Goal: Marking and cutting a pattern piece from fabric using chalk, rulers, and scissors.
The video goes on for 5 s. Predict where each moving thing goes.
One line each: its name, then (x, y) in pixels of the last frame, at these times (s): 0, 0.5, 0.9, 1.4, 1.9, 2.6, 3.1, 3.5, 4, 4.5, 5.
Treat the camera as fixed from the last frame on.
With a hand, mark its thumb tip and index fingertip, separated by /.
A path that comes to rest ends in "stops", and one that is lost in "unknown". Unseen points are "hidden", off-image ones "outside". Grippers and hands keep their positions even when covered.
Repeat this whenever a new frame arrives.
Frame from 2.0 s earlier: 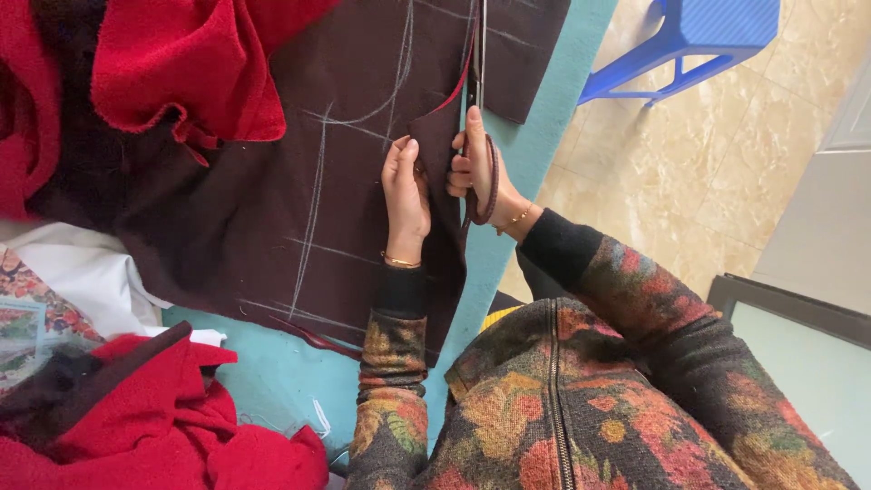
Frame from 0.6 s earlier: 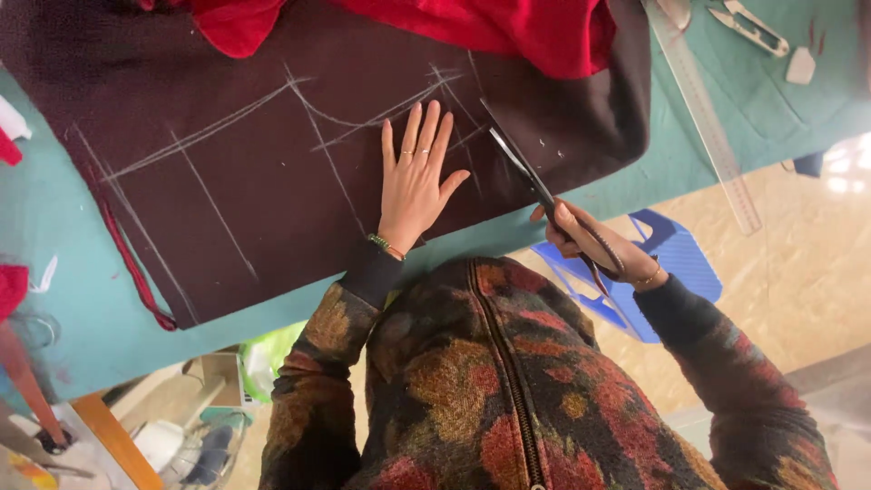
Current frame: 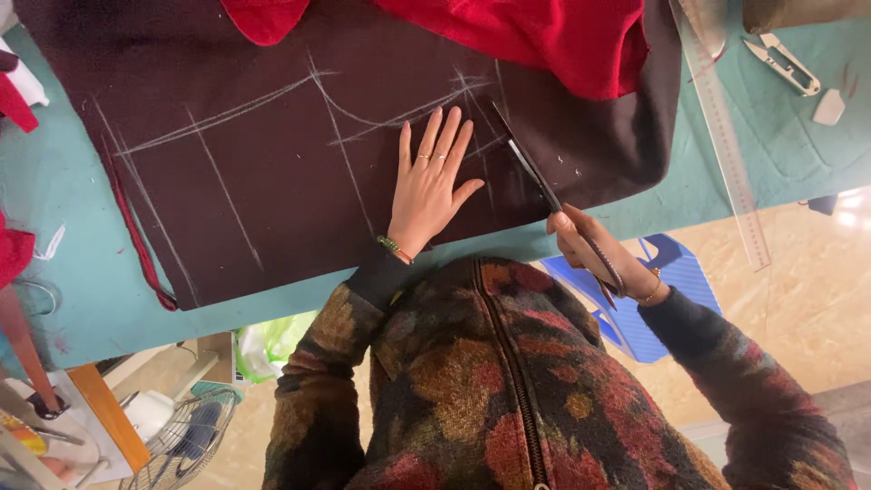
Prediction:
large tailor's scissors: (555, 204) (543, 184) (542, 184) (571, 173) (603, 57) (562, 15) (561, 20) (556, 22) (534, 45) (521, 69) (496, 107)
left hand: (486, 179)/(472, 121) (488, 178)/(472, 120) (489, 178)/(474, 121) (525, 176)/(498, 120) (536, 149)/(498, 101) (534, 142)/(490, 93) (531, 140)/(491, 94) (531, 139)/(493, 93) (531, 141)/(493, 95) (535, 155)/(504, 100) (527, 188)/(511, 125)
right hand: (557, 213)/(549, 234) (542, 188)/(540, 215) (553, 188)/(535, 213) (588, 177)/(587, 217) (624, 64)/(601, 80) (593, 23)/(540, 34) (586, 32)/(536, 38) (578, 34)/(550, 45) (555, 52)/(568, 53) (534, 82)/(558, 75) (499, 114)/(530, 125)

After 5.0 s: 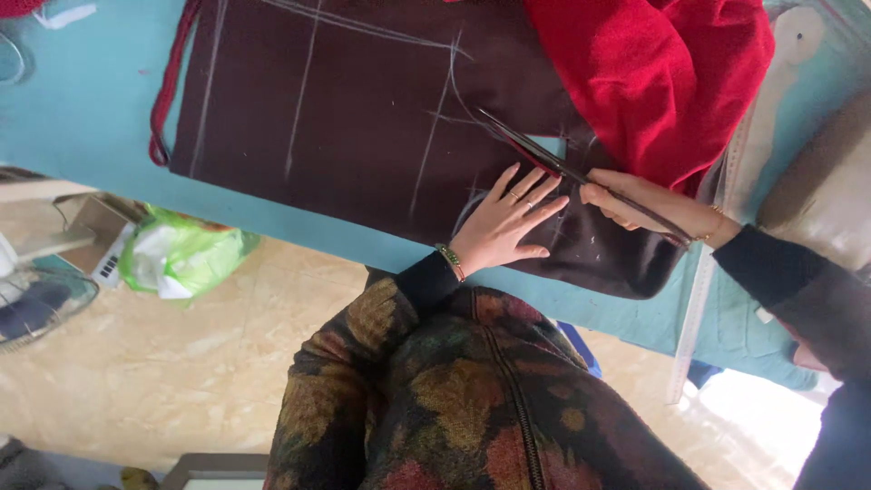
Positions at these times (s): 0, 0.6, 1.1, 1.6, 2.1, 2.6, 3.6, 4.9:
large tailor's scissors: (578, 178) (546, 190) (517, 189) (475, 168) (460, 167) (467, 171) (551, 58) (534, 38)
left hand: (547, 253)/(568, 198) (512, 269)/(548, 216) (489, 277)/(530, 232) (460, 276)/(495, 231) (461, 271)/(495, 234) (461, 277)/(500, 234) (478, 152)/(468, 80) (477, 154)/(469, 78)
right hand: (580, 185)/(593, 207) (538, 188)/(563, 219) (514, 189)/(528, 218) (475, 189)/(477, 200) (455, 170)/(441, 179) (463, 177)/(450, 182) (558, 65)/(539, 92) (542, 54)/(549, 71)

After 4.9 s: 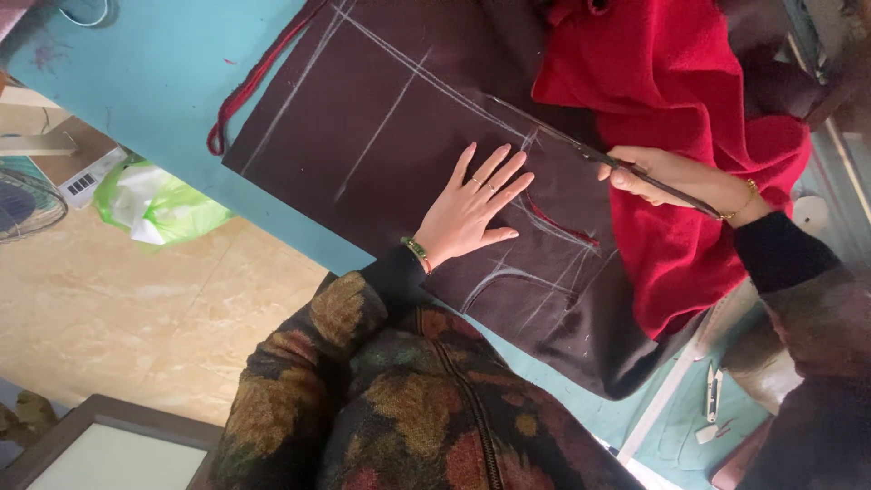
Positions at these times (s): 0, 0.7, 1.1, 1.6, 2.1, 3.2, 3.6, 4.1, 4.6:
large tailor's scissors: (603, 159) (563, 141) (531, 125) (497, 103) (480, 91) (440, 60) (566, 190) (590, 360) (523, 382)
thin red and brown fabric strip: (249, 86) (249, 86) (249, 86) (249, 86) (249, 86) (249, 86) (249, 86) (298, 25) (240, 44)
left hand: (516, 236)/(535, 172) (515, 231)/(534, 173) (516, 231)/(532, 172) (516, 232)/(532, 173) (516, 231)/(532, 174) (517, 232)/(532, 176) (375, 148)/(362, 105) (282, 54)/(278, 54) outside
right hand: (607, 178)/(605, 189) (561, 149)/(574, 164) (526, 133)/(544, 150) (498, 112)/(509, 134) (474, 93)/(487, 120) (438, 66)/(460, 98) (545, 209)/(559, 206) (569, 353)/(575, 363) (501, 376)/(506, 389)

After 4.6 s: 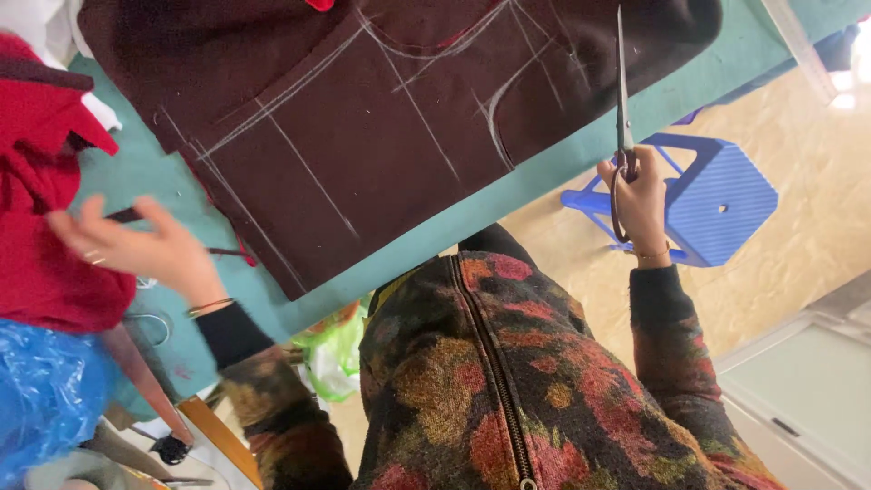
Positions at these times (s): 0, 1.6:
thin red and brown fabric strip: (204, 249) (164, 245)
left hand: (135, 201)/(108, 199) (312, 163)/(258, 157)

